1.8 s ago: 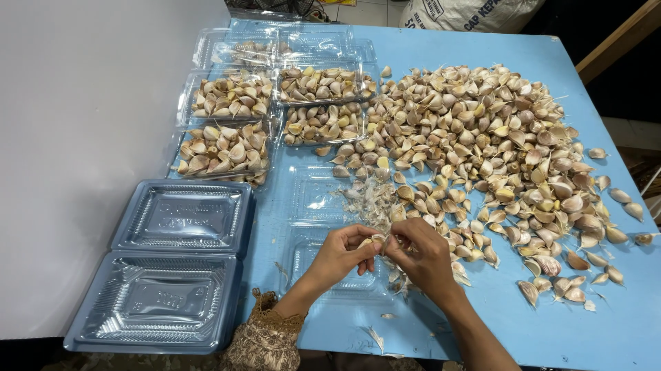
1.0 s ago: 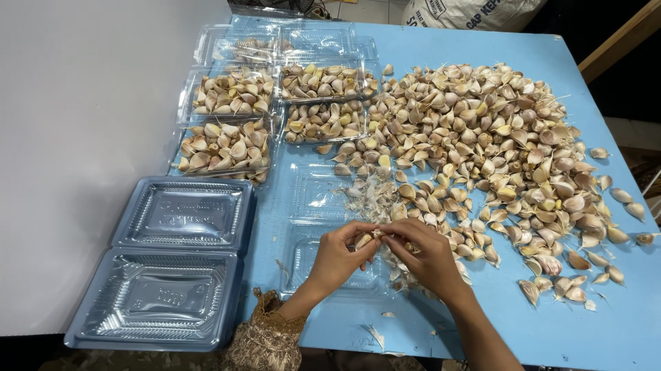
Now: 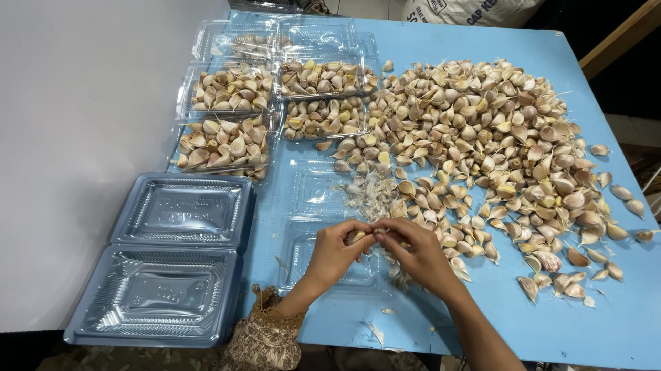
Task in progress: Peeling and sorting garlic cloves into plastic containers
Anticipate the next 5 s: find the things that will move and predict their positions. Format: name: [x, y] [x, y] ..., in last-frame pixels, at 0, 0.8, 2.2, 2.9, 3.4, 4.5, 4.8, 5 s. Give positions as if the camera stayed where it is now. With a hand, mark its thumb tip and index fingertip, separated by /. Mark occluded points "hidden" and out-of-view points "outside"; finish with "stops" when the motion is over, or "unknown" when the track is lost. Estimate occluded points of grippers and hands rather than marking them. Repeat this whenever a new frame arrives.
left hand: [374, 238]/[374, 230] [355, 225]/[368, 217] [414, 247]/[411, 227] [405, 227]/[414, 217] [430, 234]/[435, 217] [399, 221]/[404, 214] [389, 219]/[393, 207] [389, 220]/[393, 209]
right hand: [378, 237]/[373, 223] [372, 234]/[370, 225] [436, 238]/[426, 219] [463, 213]/[448, 196] [462, 213]/[458, 190] [414, 222]/[415, 202] [400, 223]/[399, 213] [406, 216]/[401, 212]

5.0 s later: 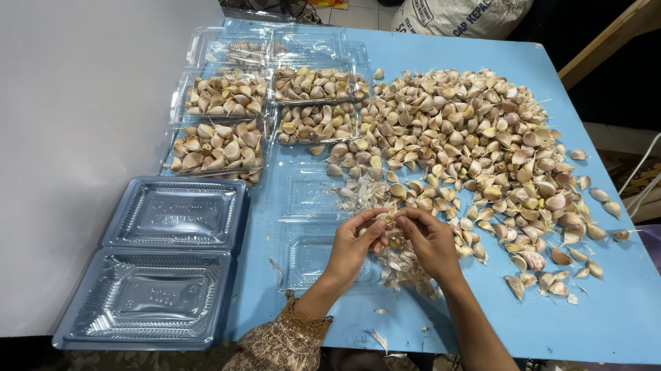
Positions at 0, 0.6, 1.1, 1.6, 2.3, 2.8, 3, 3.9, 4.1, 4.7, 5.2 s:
left hand: [384, 222]/[387, 212] [382, 221]/[390, 225] [380, 217]/[394, 227] [373, 217]/[386, 221] [375, 219]/[388, 215] [387, 226]/[385, 204] [388, 227]/[384, 204] [386, 225]/[381, 212] [386, 224]/[384, 211] [377, 224]/[383, 209] [378, 226]/[384, 204]
right hand: [400, 218]/[395, 214] [394, 226]/[390, 214] [400, 218]/[392, 218] [390, 230]/[386, 220] [418, 212]/[412, 208] [392, 230]/[391, 211] [394, 226]/[391, 209] [392, 226]/[386, 213] [396, 223]/[389, 214] [390, 226]/[388, 213] [386, 230]/[385, 211]

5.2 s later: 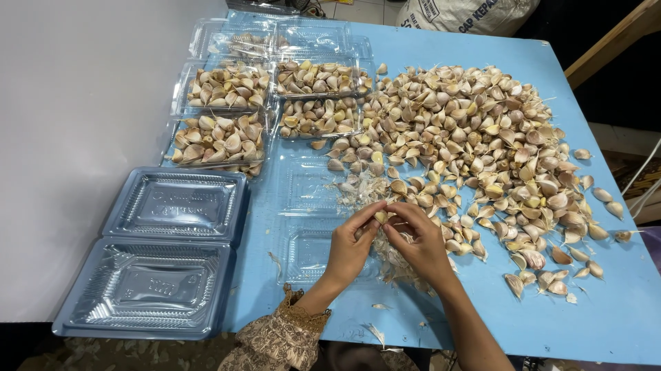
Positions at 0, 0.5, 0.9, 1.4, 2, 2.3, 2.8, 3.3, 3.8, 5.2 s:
cream garlic clove: [380, 216] [352, 231] [329, 223] [331, 227] [333, 231] [334, 233] [334, 233] [334, 233] [334, 233] hidden
pale white garlic clove: hidden hidden hidden hidden hidden hidden hidden hidden [448, 201] [378, 211]
left hand: [378, 222]/[385, 199] [353, 222]/[368, 202] [341, 220]/[341, 218] [339, 233]/[340, 223] [373, 233]/[374, 230] [421, 223]/[429, 217] [447, 229]/[445, 218] [442, 225]/[445, 218] [435, 219]/[436, 219] [371, 208]/[374, 202]
right hand: [386, 226]/[386, 206] [389, 227]/[387, 207] [383, 229]/[380, 209] [354, 240]/[353, 227] [433, 205]/[430, 198] [459, 216]/[451, 207] [461, 224]/[459, 210] [467, 218]/[454, 207] [454, 215]/[448, 194] [391, 219]/[389, 211]

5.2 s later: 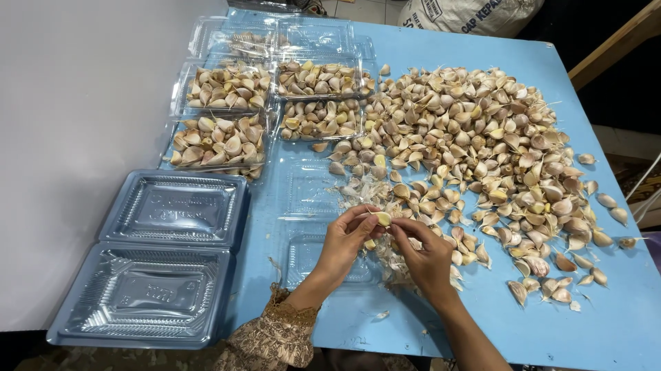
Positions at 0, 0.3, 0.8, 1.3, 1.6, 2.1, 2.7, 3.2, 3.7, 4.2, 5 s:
pale white garlic clove: [382, 218] [383, 224] [383, 232] [381, 226] [381, 225] [382, 231] [378, 230] [379, 237] [379, 234] [383, 239] [372, 239]
left hand: [375, 215]/[378, 209] [379, 219]/[387, 214] [376, 226]/[392, 221] [371, 223]/[378, 218] [373, 224]/[377, 218] [374, 224]/[387, 219] [375, 222]/[382, 217] [378, 225]/[388, 220] [383, 232]/[390, 223] [384, 233]/[390, 232] [361, 248]/[380, 222]
right hand: [396, 227]/[394, 220] [392, 228]/[392, 228] [435, 211]/[430, 207] [387, 234]/[390, 229] [394, 228]/[394, 231] [427, 225]/[424, 224] [386, 236]/[386, 228] [391, 231]/[385, 233] [396, 229]/[392, 224] [400, 231]/[396, 232] [380, 247]/[373, 226]

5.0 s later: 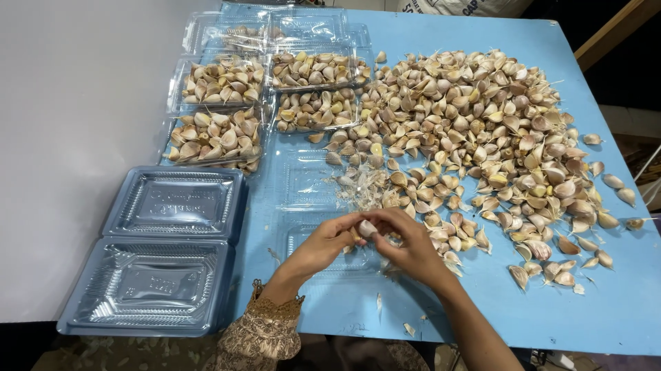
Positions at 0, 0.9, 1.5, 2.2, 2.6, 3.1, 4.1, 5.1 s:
pale white garlic clove: [367, 228] [361, 252] stops
pinkish garlic clove: hidden hidden hidden [464, 222] [472, 206] [472, 205] [349, 202] [349, 219]
left hand: [355, 237]/[374, 211] [359, 238]/[363, 224] [468, 233]/[466, 228] [456, 226]/[461, 214] [454, 227]/[462, 212] [463, 241]/[458, 227] [344, 210]/[348, 193] [348, 216]/[352, 205]
right hand: [373, 235]/[365, 215] [369, 240]/[368, 234] [468, 232]/[464, 216] [453, 235]/[452, 218] [464, 211]/[465, 201] [462, 208]/[463, 198] [365, 207]/[353, 196] [352, 225]/[351, 204]

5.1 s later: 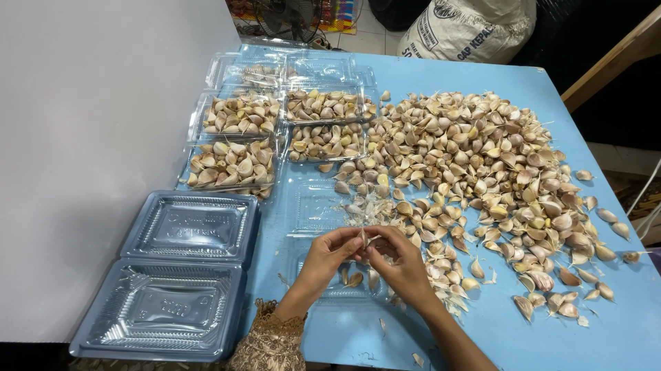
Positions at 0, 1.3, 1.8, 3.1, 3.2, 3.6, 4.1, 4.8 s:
pinkish garlic clove: [362, 242] [358, 240] [364, 239] [350, 234] [347, 232] [334, 247] [325, 258] [312, 274]
left hand: [361, 239]/[364, 230] [360, 244]/[366, 221] [366, 249]/[363, 226] [357, 238]/[353, 225] [350, 235]/[349, 223] [349, 245]/[349, 241] [338, 244]/[340, 240] [438, 272]/[449, 266]
right hand: [366, 249]/[365, 228] [388, 233]/[384, 227] [375, 241]/[373, 230] [414, 223]/[413, 219] [430, 213]/[432, 212] [366, 251]/[363, 240] [357, 259]/[353, 246] [472, 228]/[467, 220]

